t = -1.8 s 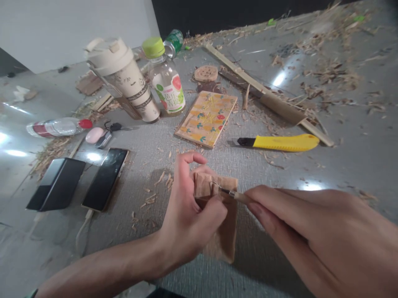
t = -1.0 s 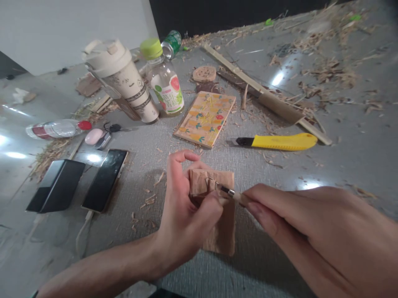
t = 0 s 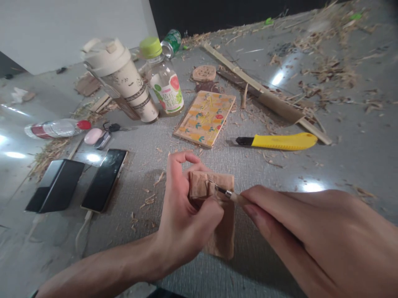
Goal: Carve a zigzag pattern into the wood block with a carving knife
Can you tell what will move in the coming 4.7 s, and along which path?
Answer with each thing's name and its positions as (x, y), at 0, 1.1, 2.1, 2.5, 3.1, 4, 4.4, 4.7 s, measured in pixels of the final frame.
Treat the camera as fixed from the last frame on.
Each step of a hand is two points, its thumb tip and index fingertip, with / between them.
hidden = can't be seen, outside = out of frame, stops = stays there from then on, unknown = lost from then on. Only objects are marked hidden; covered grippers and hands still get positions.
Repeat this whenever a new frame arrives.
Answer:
wooden-handled carving knife: (243, 201) (241, 201) (243, 202) (246, 206) (245, 205) (258, 174) (246, 187) (248, 182)
left hand: (226, 203)/(201, 170) (223, 198)/(199, 169) (225, 203)/(202, 172) (224, 202)/(207, 178) (224, 194)/(201, 166) (218, 192)/(203, 166) (224, 189)/(211, 168) (228, 195)/(218, 168)
right hand: (264, 222)/(251, 229) (264, 228)/(249, 225) (260, 227)/(250, 228) (237, 237)/(253, 237) (255, 219)/(256, 244) (242, 180)/(241, 188) (233, 184)/(233, 199) (232, 181)/(246, 199)

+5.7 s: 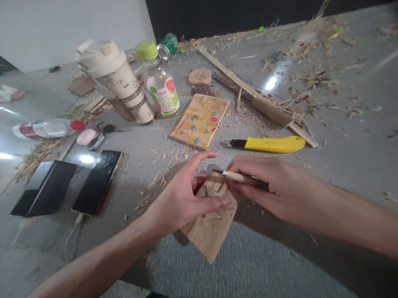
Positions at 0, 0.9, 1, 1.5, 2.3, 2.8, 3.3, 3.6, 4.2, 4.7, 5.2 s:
carved wood block: (211, 218) (205, 207) (205, 207) (206, 209) (208, 196) (207, 196) (204, 194) (202, 193) (205, 194) (208, 199) (208, 200)
wooden-handled carving knife: (241, 178) (234, 198) (235, 202) (237, 204) (257, 169) (254, 163) (250, 191) (248, 193) (251, 168) (242, 172) (241, 172)
left hand: (237, 205)/(219, 161) (225, 199)/(212, 174) (226, 200)/(213, 175) (227, 205)/(216, 177) (226, 186)/(217, 163) (223, 178)/(205, 163) (216, 176)/(204, 173) (214, 175)/(203, 171) (214, 177)/(205, 174) (219, 184)/(209, 180) (214, 189)/(207, 183)
right hand: (235, 180)/(243, 192) (241, 194)/(230, 200) (243, 198)/(231, 203) (254, 195)/(239, 214) (238, 171)/(254, 182) (249, 167)/(253, 177) (251, 199)/(248, 205) (248, 206)/(241, 208) (233, 173)/(237, 173) (227, 190)/(227, 187) (225, 189)/(224, 185)

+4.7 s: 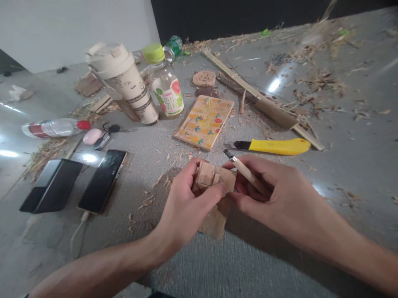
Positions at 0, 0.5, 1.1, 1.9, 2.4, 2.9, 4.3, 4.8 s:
carved wood block: (213, 199) (213, 200) (213, 199) (213, 196) (218, 196) (219, 195) (217, 189) (218, 189)
wooden-handled carving knife: (247, 173) (246, 174) (261, 190) (261, 180) (261, 184) (263, 181) hidden hidden
left hand: (224, 184)/(214, 181) (219, 189)/(213, 183) (216, 188)/(211, 180) (213, 181)/(212, 174) (220, 180)/(218, 180) (224, 174)/(224, 169) (206, 164)/(213, 156) (211, 164)/(217, 161)
right hand: (232, 190)/(232, 188) (230, 190)/(229, 186) (256, 191)/(264, 204) (252, 180)/(256, 193) (253, 185)/(257, 197) (255, 181)/(256, 190) unknown

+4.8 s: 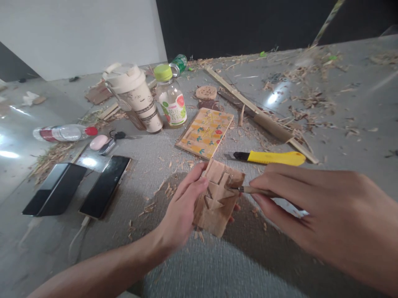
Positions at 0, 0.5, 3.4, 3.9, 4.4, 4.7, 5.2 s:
carved wood block: (218, 198) (217, 198) (218, 213) stops
wooden-handled carving knife: hidden (256, 192) hidden hidden (246, 208) stops
left hand: (212, 173)/(217, 171) (214, 175)/(216, 166) (222, 208)/(213, 194) (222, 205)/(212, 196) (218, 205)/(213, 196) (220, 207)/(214, 197) (217, 200)/(211, 192)

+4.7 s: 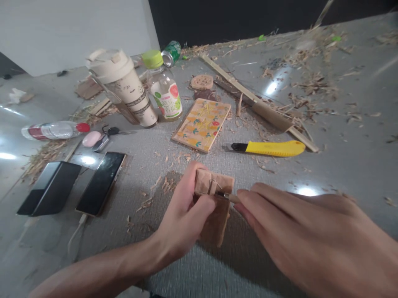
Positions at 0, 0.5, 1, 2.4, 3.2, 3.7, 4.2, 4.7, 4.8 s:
left hand: (217, 200)/(210, 190) (213, 193)/(207, 185) (215, 197)/(207, 187) (208, 197)/(206, 189) (211, 198)/(207, 192) (210, 199)/(208, 191) (213, 200)/(209, 192) (210, 199)/(206, 192) (208, 198)/(205, 190)
right hand: (265, 216)/(260, 240) (258, 208)/(246, 218) unknown

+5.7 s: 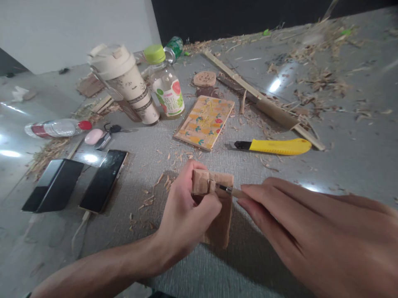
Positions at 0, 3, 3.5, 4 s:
carved wood block: (213, 208) (213, 196) (214, 200) (213, 200)
wooden-handled carving knife: (243, 196) (234, 202) hidden hidden
left hand: (211, 198)/(207, 188) (210, 173)/(203, 176) (200, 171)/(202, 181) (208, 174)/(202, 178)
right hand: (260, 208)/(243, 208) (253, 223)/(229, 202) unknown

